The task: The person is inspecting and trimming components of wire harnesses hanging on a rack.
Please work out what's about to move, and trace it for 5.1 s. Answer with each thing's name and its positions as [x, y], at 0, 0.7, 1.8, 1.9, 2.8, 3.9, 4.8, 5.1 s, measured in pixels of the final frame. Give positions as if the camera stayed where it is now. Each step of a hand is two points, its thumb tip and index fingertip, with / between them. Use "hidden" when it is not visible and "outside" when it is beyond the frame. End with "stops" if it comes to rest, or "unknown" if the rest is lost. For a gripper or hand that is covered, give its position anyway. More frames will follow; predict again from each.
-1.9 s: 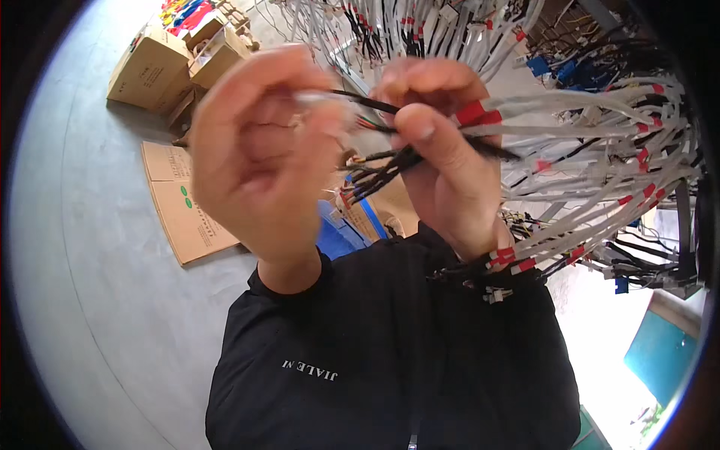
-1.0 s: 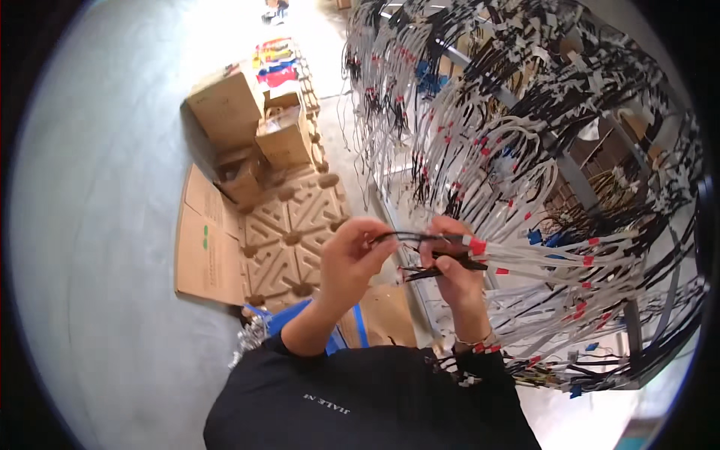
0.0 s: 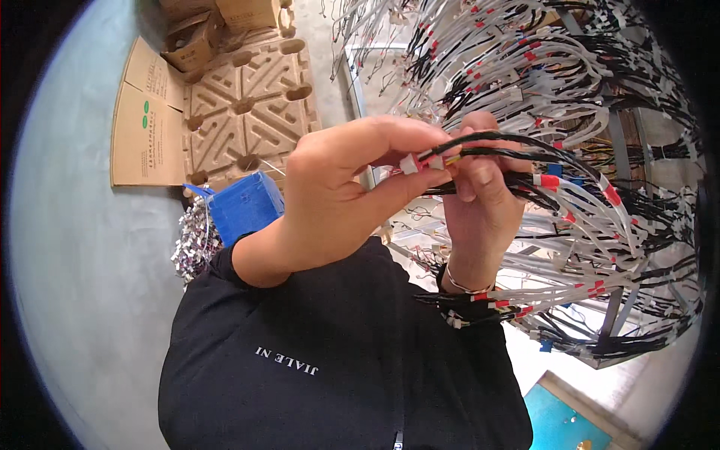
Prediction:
bundle of white and black wire harnesses: [547, 182] [549, 189] [543, 185] [541, 184] [537, 181] [537, 188] [455, 109] [506, 147]
wire harness with red tape: [611, 196] [580, 132] [576, 127] [574, 126] [562, 136] [564, 139] hidden hidden
wire harness with red tape: hidden hidden hidden hidden hidden hidden [469, 270] [496, 210]
left hand: [423, 179]/[434, 141] [439, 202]/[445, 155] [409, 160]/[369, 87] [405, 136]/[374, 68] [444, 160]/[463, 153] [426, 174]/[440, 143] [435, 279]/[444, 264] [427, 196]/[432, 180]
right hand: [482, 171]/[473, 140] [495, 173]/[477, 168] [488, 163]/[480, 162] [483, 161]/[479, 161] [482, 163]/[463, 148] [468, 170]/[452, 160] [482, 80]/[480, 68] [454, 125]/[451, 108]

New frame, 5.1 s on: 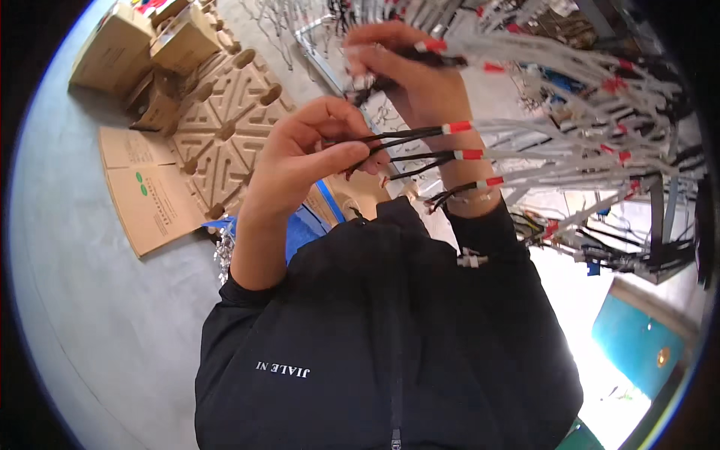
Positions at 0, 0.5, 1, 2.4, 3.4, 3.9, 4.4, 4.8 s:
bundle of white and black wire harnesses: [439, 51] [436, 72] [466, 105] [443, 86] [545, 38] [560, 26] [552, 34] [586, 39]
wire harness with red tape: [457, 127] [461, 99] [524, 131] [500, 49] [620, 33] hidden [626, 22] hidden
left hand: [363, 148]/[364, 127] [310, 125]/[305, 95] [315, 131]/[337, 132] [312, 144]/[287, 101] [228, 68]/outside unknown
right hand: [363, 58]/[352, 44] [360, 104]/[347, 70] [355, 165]/[339, 121] [352, 104]/[341, 86] [329, 8]/outside outside outside [385, 2]/outside

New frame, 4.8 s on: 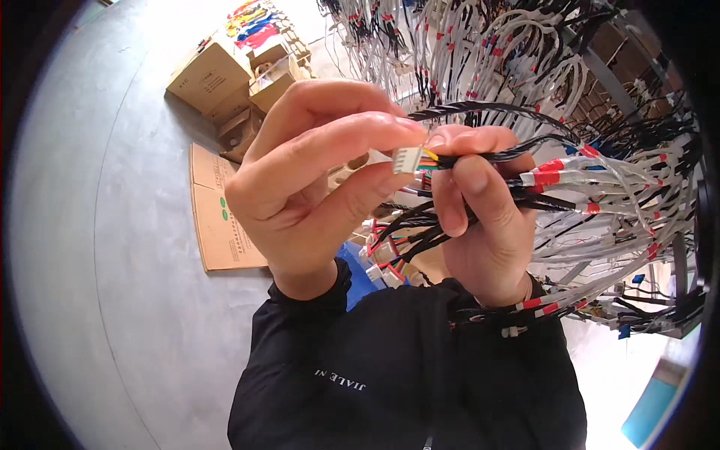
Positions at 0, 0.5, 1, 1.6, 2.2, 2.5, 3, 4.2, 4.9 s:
bundle of white and black wire harnesses: [547, 174] [546, 177] [542, 169] [549, 182] [551, 188] [551, 185] [553, 189] [542, 180] [522, 179]
wire harness with red tape: [588, 152] [588, 155] [586, 138] [588, 151] [592, 157] [592, 154] [594, 157] [581, 139] [548, 161]
left hand: [408, 190]/[390, 118] [412, 188]/[393, 117] [426, 186]/[406, 125] [438, 200]/[409, 134] [447, 237]/[427, 141] [441, 217]/[424, 128] [426, 203]/[422, 128] [433, 222]/[430, 142] [397, 212]/[385, 173]
right hand: [479, 173]/[453, 142] [467, 180]/[469, 138] [458, 144]/[449, 126] [474, 184]/[479, 155] [478, 208]/[494, 170] [470, 205]/[489, 171] [461, 215]/[488, 182] [487, 184]/[490, 181] [461, 186]/[431, 140]

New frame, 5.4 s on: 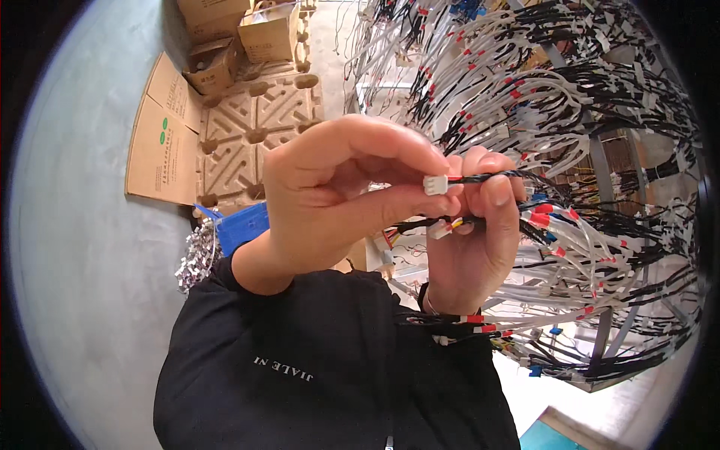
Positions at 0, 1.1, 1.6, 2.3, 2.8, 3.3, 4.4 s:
bundle of white and black wire harnesses: [540, 216] [547, 207] [533, 177] [494, 214] [506, 216] stops
wire harness with red tape: [571, 214] [551, 203] hidden hidden hidden hidden hidden
wire harness with red tape: hidden [485, 303] [473, 284] [502, 245] [514, 236] [515, 227] [516, 222]
left hand: [437, 207]/[425, 156] [392, 131]/[383, 102] [414, 292]/[413, 275] [424, 186]/[425, 168] [438, 171]/[428, 186] [396, 175]/[403, 141] [413, 186]/[421, 153]
right hand: [503, 185]/[480, 155] [521, 134]/[496, 107] [512, 110]/[494, 93] [428, 214]/[441, 163] [442, 212]/[443, 161] [457, 178]/[443, 164] [452, 197]/[449, 189]

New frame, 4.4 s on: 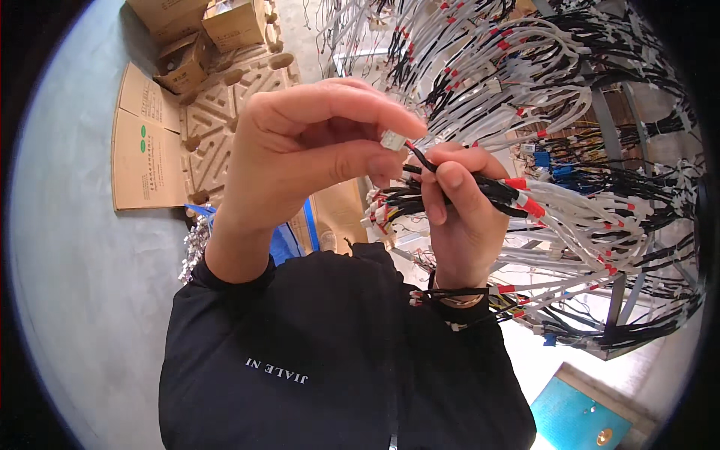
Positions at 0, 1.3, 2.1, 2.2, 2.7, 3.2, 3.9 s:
bundle of white and black wire harnesses: [514, 186] [524, 194] [529, 193] [527, 197] [551, 192] [595, 209] [597, 222]
wire harness with red tape: [533, 207] [532, 218] [539, 210] [540, 220] [592, 234] [678, 319] [678, 347]
left hand: [395, 163]/[401, 120] [376, 192]/[385, 152] [399, 233]/[402, 165] [397, 228]/[406, 158] [417, 201]/[452, 145] [498, 202]/[522, 107] [470, 205]/[547, 118]
right hand: [446, 169]/[441, 159] [441, 194]/[464, 157] [479, 199]/[477, 148] [474, 215]/[479, 154] [494, 212]/[505, 148] [537, 238]/[553, 160] [536, 236]/[555, 172]

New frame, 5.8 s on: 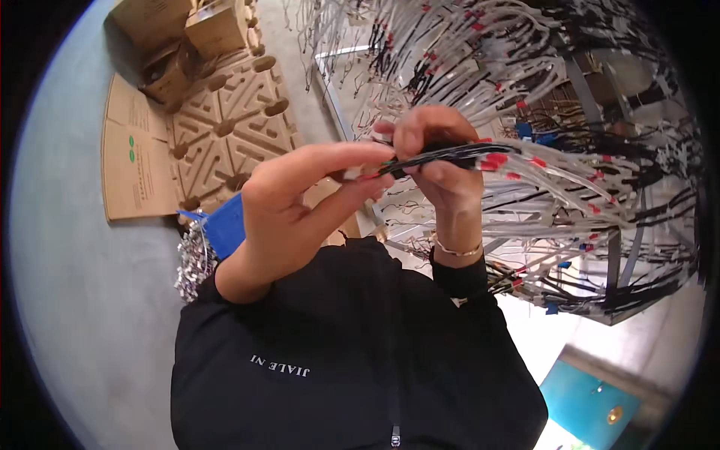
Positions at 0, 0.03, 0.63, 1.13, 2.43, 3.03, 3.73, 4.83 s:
bundle of white and black wire harnesses: [493, 164] [491, 164] [503, 160] [502, 154] [503, 151] [508, 168] [508, 163] [425, 94]
wire harness with red tape: [538, 162] [539, 157] [534, 129] [526, 119] [521, 113] [527, 138] [527, 133] hidden
left hand: [358, 178]/[370, 144] [359, 174]/[370, 138] [413, 186]/[410, 158] [404, 185]/[400, 142] [404, 189]/[440, 182] [405, 174]/[405, 125] [412, 181]/[413, 127] [405, 209]/[406, 185]
right hand: [441, 169]/[422, 102] [436, 186]/[414, 113] [446, 177]/[424, 144] [461, 157]/[437, 141] [442, 117]/[431, 124] [454, 156]/[434, 135] [453, 149]/[433, 141] [452, 59]/[450, 50]

